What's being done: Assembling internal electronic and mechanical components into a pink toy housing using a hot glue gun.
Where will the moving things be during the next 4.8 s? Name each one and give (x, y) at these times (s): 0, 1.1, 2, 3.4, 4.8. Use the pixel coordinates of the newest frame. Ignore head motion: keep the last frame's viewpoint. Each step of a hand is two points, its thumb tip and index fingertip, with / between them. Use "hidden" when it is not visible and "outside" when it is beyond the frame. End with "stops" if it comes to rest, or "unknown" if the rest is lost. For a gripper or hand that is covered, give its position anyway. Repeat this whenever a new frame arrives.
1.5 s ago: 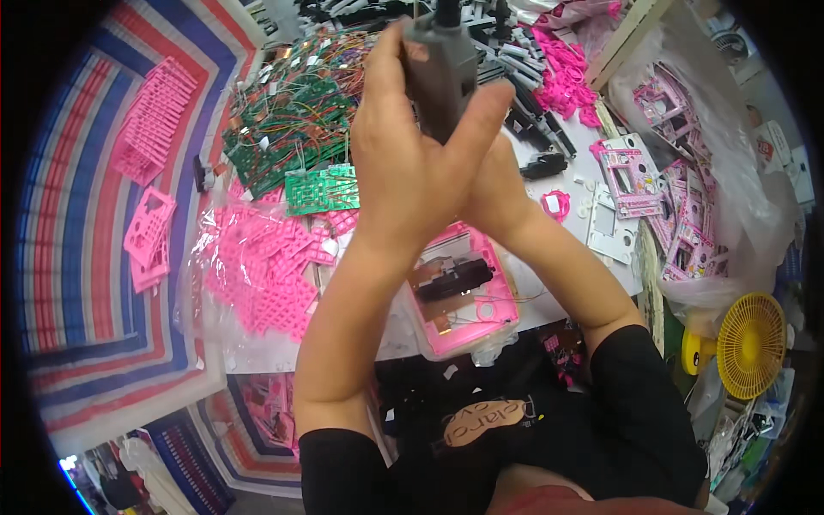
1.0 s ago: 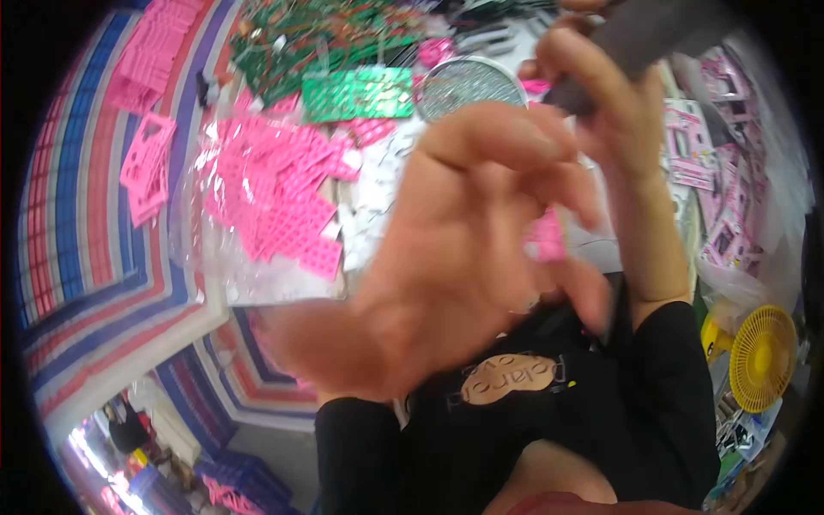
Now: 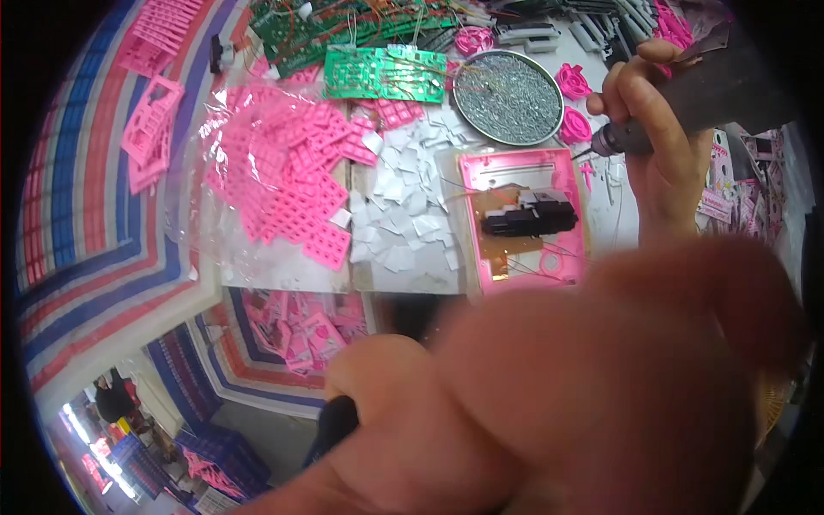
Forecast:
grey electric screwdriver: (708, 93) (698, 244) (704, 248) hidden hidden
black and grey plastic mechanism: (529, 216) (524, 225) (533, 227) (657, 205) (657, 205)
left hand: (577, 397)/(589, 304) (518, 248)/(505, 214) (512, 252)/(511, 216) (499, 199)/(500, 192) (506, 201)/(507, 194)
right hand: (646, 81)/(644, 30) (567, 240)/(593, 185) (578, 251)/(600, 187) (565, 221)/(568, 191) (536, 221)/(535, 182)

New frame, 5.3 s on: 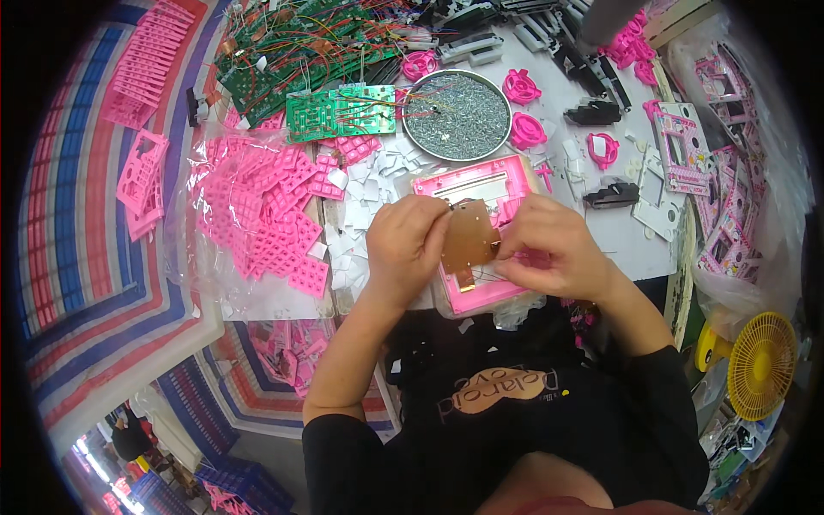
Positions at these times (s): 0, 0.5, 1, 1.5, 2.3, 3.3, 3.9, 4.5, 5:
grey electric screwdriver: (608, 18) (608, 18) (608, 18) (608, 18) (608, 18) hidden (623, 33) outside (621, 29)
black and grey plastic mechanism: (471, 50) (471, 50) (467, 42) (491, 224) (481, 222) (470, 236) (497, 228) (495, 236) (495, 236)
left hand: (448, 216)/(446, 211) (438, 221)/(438, 215) (434, 213)/(432, 205) (439, 219)/(436, 213) (442, 217)/(438, 209) (456, 225)/(454, 213) (462, 200)/(453, 186) unknown
right hand: (502, 262)/(506, 244) (496, 212)/(503, 186) (486, 53)/(479, 33) (514, 207)/(507, 182) (505, 236)/(500, 201) (498, 244)/(472, 221) (650, 65)/(647, 2) (481, 69)/outside (531, 85)/(517, 9)

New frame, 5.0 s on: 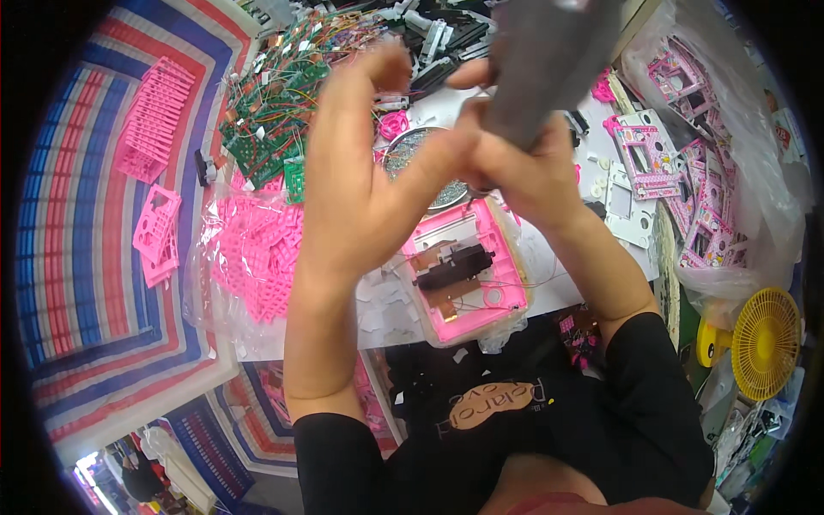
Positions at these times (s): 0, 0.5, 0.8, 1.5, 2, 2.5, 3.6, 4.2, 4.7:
grey electric screwdriver: (547, 64) (623, 115) (602, 164) (574, 178) (514, 229) (478, 250) hidden (504, 55) (469, 78)
black and grey plastic mechanism: (455, 268) (467, 265) (461, 265) (455, 267) (451, 274) (451, 275) (449, 227) stops
left hand: (473, 156)/(432, 77) (461, 249)/(463, 241) (446, 263)/(450, 253) (450, 291)/(430, 261) (458, 296)/(436, 264) (457, 296)/(435, 265) (452, 279)/(430, 238) (422, 189)/(413, 184) (443, 170)/(425, 173)
right hand: (457, 145)/(444, 81) (538, 165)/(506, 75) (529, 228)/(493, 105) (468, 231)/(468, 162) (438, 272)/(453, 220) (417, 291)/(432, 243) (461, 214)/(465, 189) (510, 176)/(516, 141) (425, 105)/(413, 73)

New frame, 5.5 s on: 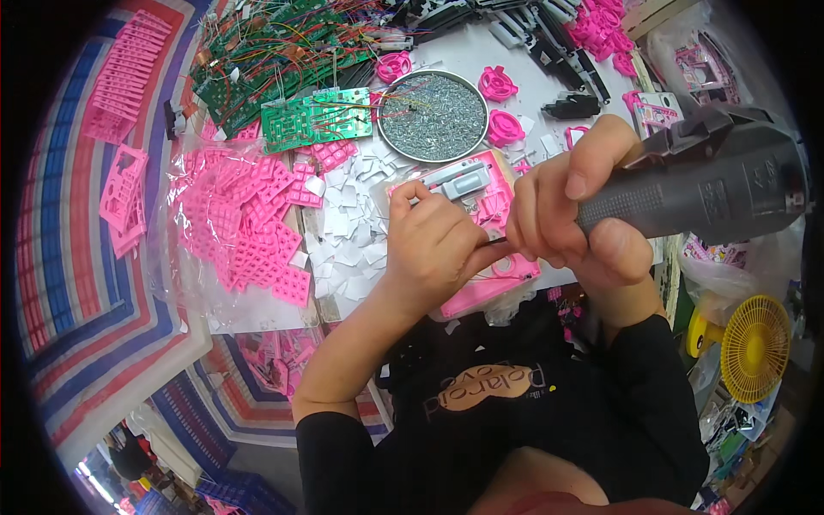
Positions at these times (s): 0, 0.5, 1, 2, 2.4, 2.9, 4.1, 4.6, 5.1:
grey electric screwdriver: (689, 184) (600, 81) outside stops
black and grey plastic mechanism: (457, 179) (467, 180) (421, 193) hidden hidden hidden hidden hidden hidden
round pink plastic knob: (575, 135) (575, 135) (575, 135) (491, 247) (484, 234) (490, 238) stops
pink toy housing with keypad holes: hidden hidden hidden hidden hidden hidden (400, 262) (452, 244) (481, 210)
Hello Kitty printed faceplate: (654, 113) (654, 113) (654, 113) (654, 113) (654, 113) (654, 113) (654, 113) (666, 133) (637, 175)
left hand: (508, 251)/(473, 242) (468, 200)/(452, 182) (421, 215)/(417, 181) (485, 277)/(484, 237) (479, 283)/(483, 259) (482, 297)/(490, 262) (325, 336)/(344, 327) (413, 282)/(375, 218) (454, 262)/(454, 221)
right hand: (606, 239)/(575, 166) (485, 116)/(493, 100) (521, 66)/(487, 28) (499, 239)/(492, 227) (509, 241)/(507, 227) (579, 291)/(582, 284) (484, 224)/(452, 148) (666, 136)/(686, 128) (677, 157)/(669, 153)

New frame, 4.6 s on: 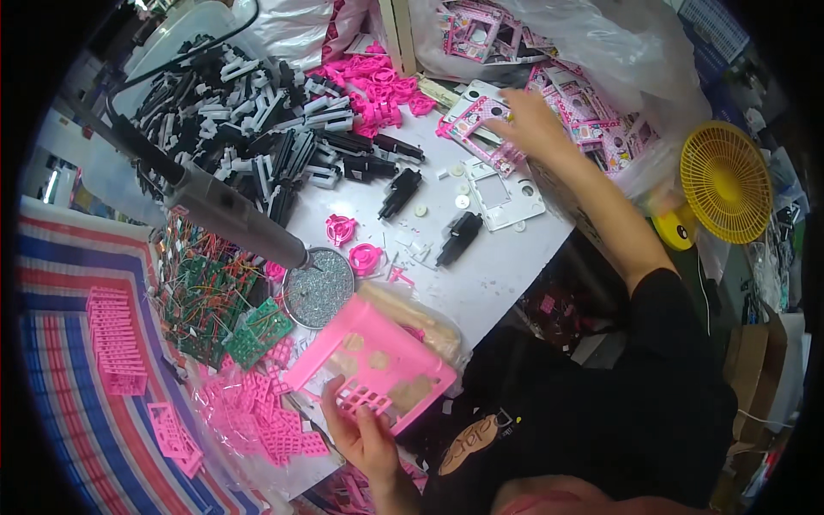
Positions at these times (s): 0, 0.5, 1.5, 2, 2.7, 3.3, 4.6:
pink toy housing with keypad holes: (373, 367) (368, 338) (348, 352) (342, 356) (348, 360) (349, 361) (336, 364)
Hello Kitty printed faceplate: (483, 126) (450, 216) (347, 386) (337, 389) (343, 391) (344, 390) (344, 373)
left hand: (363, 406)/(315, 383) (371, 383)/(361, 354) (378, 386)/(305, 395) (368, 389)/(298, 395) (369, 391)/(301, 395) (376, 391)/(308, 394) (277, 383)/(281, 369)
right hand: (488, 126)/(499, 98) (467, 165)/(464, 165) (379, 393)/(358, 352) (383, 401)/(355, 359) (386, 401)/(354, 363) (389, 409)/(343, 362) (403, 360)/(379, 346)

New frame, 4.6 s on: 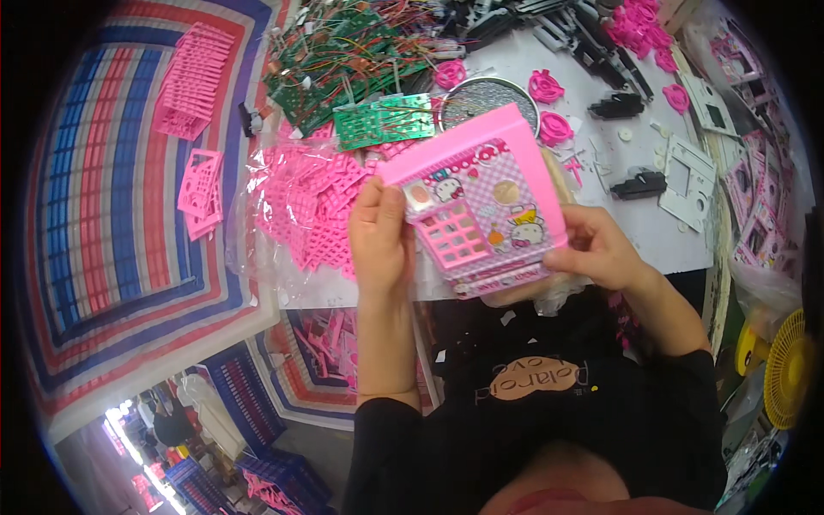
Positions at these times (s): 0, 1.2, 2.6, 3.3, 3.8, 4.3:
pink toy housing with keypad holes: (476, 203) (519, 224) stops
small white plastic disc: hidden hidden (584, 222) (584, 223) (587, 232) (614, 226)
left hand: (387, 180)/(404, 169) (518, 289)/(524, 251) (542, 229)/(534, 222) (528, 226)/(522, 216) (477, 241)/(458, 257) (484, 266)/(464, 283)
right hand: (543, 249)/(523, 218) (591, 191)/(578, 161) (589, 215)/(597, 208) (587, 218)/(595, 211) (591, 224)/(592, 224) (608, 209)/(597, 215)

